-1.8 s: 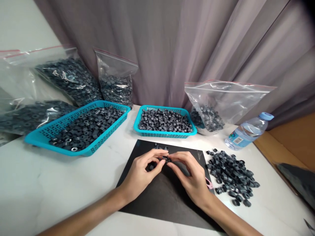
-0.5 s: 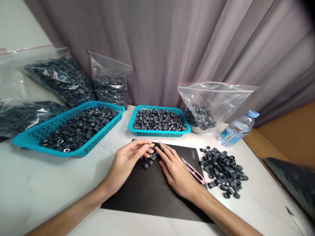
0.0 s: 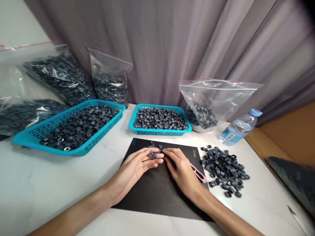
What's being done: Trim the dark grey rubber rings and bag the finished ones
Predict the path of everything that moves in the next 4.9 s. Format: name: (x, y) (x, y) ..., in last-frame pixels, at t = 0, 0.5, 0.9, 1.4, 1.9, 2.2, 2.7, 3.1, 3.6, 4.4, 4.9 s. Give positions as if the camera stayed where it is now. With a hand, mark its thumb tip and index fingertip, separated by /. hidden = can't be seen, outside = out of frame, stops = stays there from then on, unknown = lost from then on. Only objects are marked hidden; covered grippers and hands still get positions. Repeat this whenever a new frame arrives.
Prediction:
handful of dark grey rubber rings: (153, 155) (150, 164) (153, 172) (152, 167) (153, 162) (153, 166) (153, 167) (148, 163) (144, 157) (148, 159) (150, 162)
left hand: (151, 151)/(159, 149) (152, 152)/(152, 160) (162, 159)/(164, 167) (160, 156)/(166, 161) (157, 154)/(165, 153) (155, 153)/(165, 156) (154, 159)/(164, 160) (150, 151)/(158, 156) (146, 149)/(154, 151) (159, 164)/(161, 156) (161, 165)/(158, 155)
right hand: (167, 158)/(160, 152) (168, 155)/(164, 155) (167, 160)/(160, 157) (167, 163)/(165, 155) (169, 161)/(166, 154) (166, 164)/(165, 157) (166, 167)/(164, 158) (166, 159)/(158, 147) (165, 160)/(158, 159) (164, 160)/(159, 156) (163, 161)/(157, 157)

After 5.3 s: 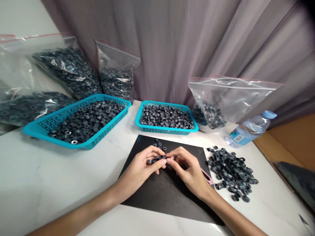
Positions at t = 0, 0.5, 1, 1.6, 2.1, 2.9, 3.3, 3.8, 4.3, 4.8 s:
handful of dark grey rubber rings: (155, 160) (161, 158) (155, 157) (154, 161) (158, 158) (149, 153) (149, 152) (151, 152) (152, 156) (168, 131)
left hand: (167, 159)/(165, 156) (164, 155)/(168, 153) (164, 155)/(165, 155) (161, 151)/(167, 153) (167, 158)/(170, 152) (154, 147)/(158, 145) (152, 140)/(161, 145) (159, 146)/(163, 148) (164, 157)/(165, 155) (185, 128)/(181, 137)
right hand: (168, 160)/(166, 157) (173, 157)/(168, 157) (173, 159)/(168, 158) (172, 161)/(169, 152) (170, 163)/(168, 153) (174, 156)/(172, 147) (166, 162)/(162, 155) (169, 157)/(168, 156) (170, 158)/(170, 157) (169, 153)/(167, 152)

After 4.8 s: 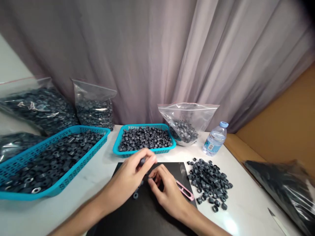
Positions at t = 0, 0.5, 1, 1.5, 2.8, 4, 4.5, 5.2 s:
clear zip bag partly filled with rings: (186, 123) (191, 121) (190, 122) (192, 123) (185, 132) stops
handful of dark grey rubber rings: hidden hidden hidden hidden (146, 192) (146, 186) (150, 182) (146, 187)
left hand: (158, 156)/(157, 164) (189, 107)/(185, 110) (203, 119)/(201, 115) (200, 123)/(197, 120) (146, 198)/(154, 190) (142, 182)/(145, 181) (145, 185)/(148, 179) (148, 190)/(150, 182)
right hand: (152, 180)/(150, 180) (150, 182)/(147, 181) (148, 187)/(143, 185) (148, 188)/(143, 185) (151, 193)/(148, 192) (154, 190)/(151, 185) (155, 188)/(151, 184) (153, 192)/(153, 180)

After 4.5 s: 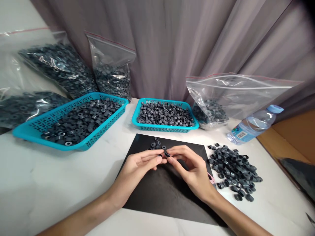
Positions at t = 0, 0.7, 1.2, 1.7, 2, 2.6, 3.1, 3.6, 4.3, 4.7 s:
handful of dark grey rubber rings: (166, 153) (163, 157) (164, 158) (164, 159) (162, 159) (158, 155) (156, 155) (157, 158) (159, 161) (156, 156)
left hand: (161, 155)/(164, 150) (164, 161)/(166, 154) (165, 164)/(166, 155) (166, 163)/(168, 152) (166, 162)/(167, 153) (160, 153)/(162, 151) (152, 145)/(160, 150) (155, 149)/(164, 154) (159, 153)/(162, 154) (163, 157)/(169, 158)
right hand: (172, 160)/(168, 156) (169, 164)/(170, 153) (169, 164)/(171, 156) (170, 164)/(168, 154) (171, 165)/(167, 154) (170, 157)/(161, 146) (171, 157)/(166, 154) (171, 159)/(167, 155) (168, 165)/(164, 160) (166, 168)/(162, 156)

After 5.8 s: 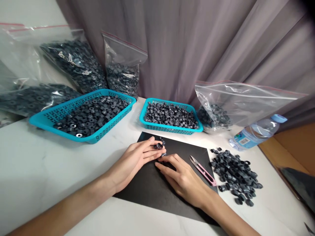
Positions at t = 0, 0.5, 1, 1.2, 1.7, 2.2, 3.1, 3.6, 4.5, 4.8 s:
handful of dark grey rubber rings: (158, 146) (158, 146) (162, 154) (162, 159) (159, 162) (159, 166) (159, 162) (159, 165) (157, 159) (156, 165)
left hand: (156, 139)/(161, 143) (156, 140)/(162, 143) (161, 147)/(167, 151) (165, 151)/(169, 155) (161, 156)/(168, 156) (166, 154)/(167, 164) (164, 153)/(168, 159) (164, 151)/(168, 161) (162, 149)/(166, 158) (166, 156)/(167, 163)
right hand: (165, 174)/(154, 165) (166, 168)/(161, 162) (175, 158)/(176, 157) (174, 160)/(174, 157) (172, 163)/(167, 158) (171, 164)/(164, 158) (174, 160)/(170, 157) (171, 162)/(170, 161) (168, 161)/(164, 157) (170, 157)/(168, 158)

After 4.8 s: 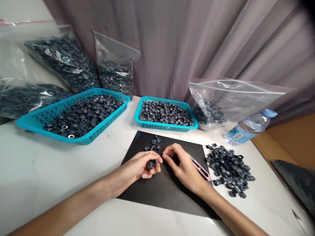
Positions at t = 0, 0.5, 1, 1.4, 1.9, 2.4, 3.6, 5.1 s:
handful of dark grey rubber rings: (151, 164) (154, 163) (154, 161) (154, 164) (153, 162) (157, 165) (158, 166) (160, 162)
dark grey rubber ring: (163, 155) (164, 159) (163, 160) (168, 175) (185, 178) hidden hidden hidden
left hand: (161, 155)/(162, 162) (158, 152)/(164, 159) (162, 156)/(165, 160) (161, 156)/(160, 160) (160, 153)/(163, 158) (161, 156)/(168, 159) (160, 156)/(170, 162) (168, 166)/(171, 164)
right hand: (165, 155)/(164, 156) (167, 157)/(162, 157) (165, 161)/(163, 159) (168, 158)/(167, 153) (181, 189)/(175, 175) (170, 157)/(170, 156) (169, 163)/(168, 163) (169, 163)/(171, 167)

